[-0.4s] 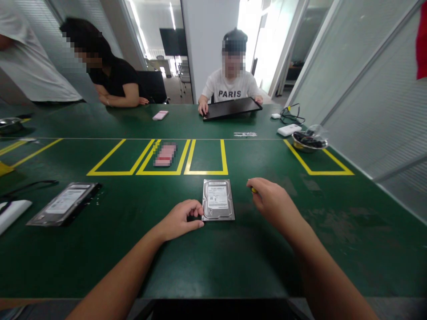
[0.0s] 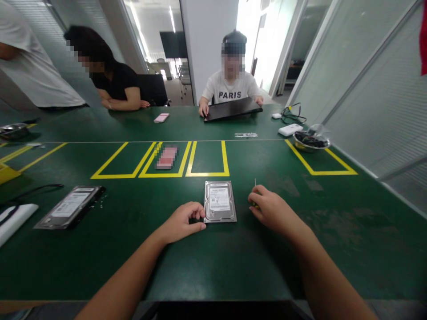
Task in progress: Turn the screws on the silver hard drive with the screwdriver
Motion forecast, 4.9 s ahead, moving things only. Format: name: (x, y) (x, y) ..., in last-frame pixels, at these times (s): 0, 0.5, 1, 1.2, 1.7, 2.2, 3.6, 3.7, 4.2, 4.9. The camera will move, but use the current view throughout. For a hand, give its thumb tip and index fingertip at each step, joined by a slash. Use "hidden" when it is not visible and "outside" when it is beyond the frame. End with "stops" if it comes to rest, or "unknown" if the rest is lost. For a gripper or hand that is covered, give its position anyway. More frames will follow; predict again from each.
black and yellow screwdriver: (255, 199) (259, 194) (274, 202) stops
left hand: (204, 226)/(203, 219) (204, 227)/(203, 220) (193, 223)/(199, 221) (192, 222)/(199, 220) (185, 208)/(187, 205) (113, 204)/(110, 207) (136, 189)/(132, 196) (155, 189)/(152, 195) (216, 216)/(220, 217) (224, 214)/(228, 216)
right hand: (254, 207)/(252, 205) (262, 211)/(258, 209) (237, 209)/(236, 191) (225, 230)/(223, 202) (227, 227)/(224, 208) (227, 225)/(222, 208) (231, 225)/(223, 208) (231, 225)/(223, 208) (233, 225)/(226, 207) (235, 225)/(228, 205)

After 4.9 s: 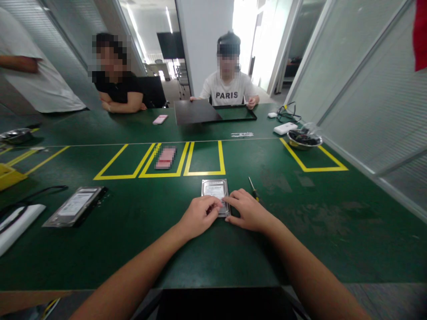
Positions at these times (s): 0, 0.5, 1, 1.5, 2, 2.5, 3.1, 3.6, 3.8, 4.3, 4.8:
black and yellow screwdriver: (256, 194) (256, 194) (256, 194) (256, 194) (256, 194) (256, 194) (256, 194) (252, 182) stops
left hand: (218, 209)/(221, 210) (223, 216)/(225, 217) (226, 212)/(228, 215) (226, 211)/(226, 214) (230, 214)/(229, 216) (231, 215)/(229, 219) (232, 215)/(229, 219) (229, 216)/(230, 216) stops
right hand: (228, 219)/(222, 201) (228, 216)/(222, 201) (228, 217)/(224, 204) (231, 219)/(222, 201) (232, 217)/(223, 203) (232, 216)/(224, 203) (242, 210)/(226, 199) (253, 197)/(252, 192) (255, 198)/(255, 192) stops

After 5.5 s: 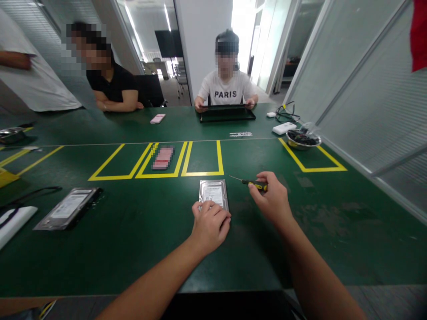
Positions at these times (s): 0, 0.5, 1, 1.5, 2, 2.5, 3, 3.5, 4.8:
black and yellow screwdriver: (252, 183) (252, 192) (246, 194) (244, 195) (243, 197) (242, 196) (242, 196) (242, 196) (253, 185)
left hand: (228, 219)/(230, 218) (228, 218)/(229, 218) (228, 218)/(227, 218) (227, 218)/(227, 218) (227, 218)/(228, 218) (227, 218)/(227, 218) (227, 218)/(227, 218) (227, 217)/(227, 218) (244, 218)/(242, 218)
right hand: (251, 185)/(257, 177) (254, 186)/(255, 179) (247, 192)/(247, 185) (245, 194)/(246, 186) (244, 198)/(244, 189) (244, 199)/(244, 189) (243, 201)/(242, 189) (244, 200)/(244, 188) (249, 187)/(249, 179)

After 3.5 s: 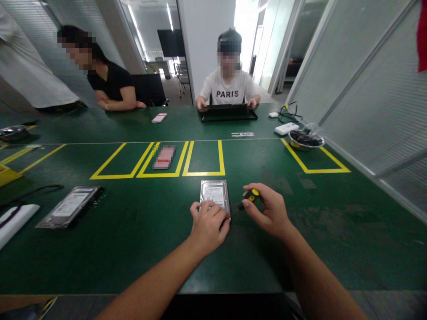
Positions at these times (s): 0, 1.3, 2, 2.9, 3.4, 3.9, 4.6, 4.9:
black and yellow screwdriver: (246, 200) (256, 186) (254, 187) stops
left hand: (228, 219)/(228, 219) (245, 219)/(243, 219) (244, 221)/(243, 223) (227, 221)/(233, 221) (220, 220)/(226, 219) (222, 220)/(227, 219) (226, 221)/(226, 223) (231, 223)/(229, 223)
right hand: (246, 202)/(245, 190) (251, 189)/(251, 180) (249, 190)/(249, 182) stops

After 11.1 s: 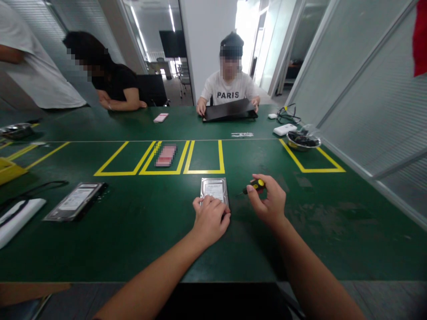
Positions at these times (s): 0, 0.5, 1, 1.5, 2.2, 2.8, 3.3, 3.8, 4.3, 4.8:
black and yellow screwdriver: (253, 187) (249, 192) (247, 195) stops
right hand: (250, 187)/(253, 177) (251, 189)/(251, 180) (247, 193)/(246, 184) (247, 193)/(246, 184) (247, 194)/(245, 185) (243, 196)/(244, 186) (240, 199)/(243, 190) (243, 198)/(245, 189) stops

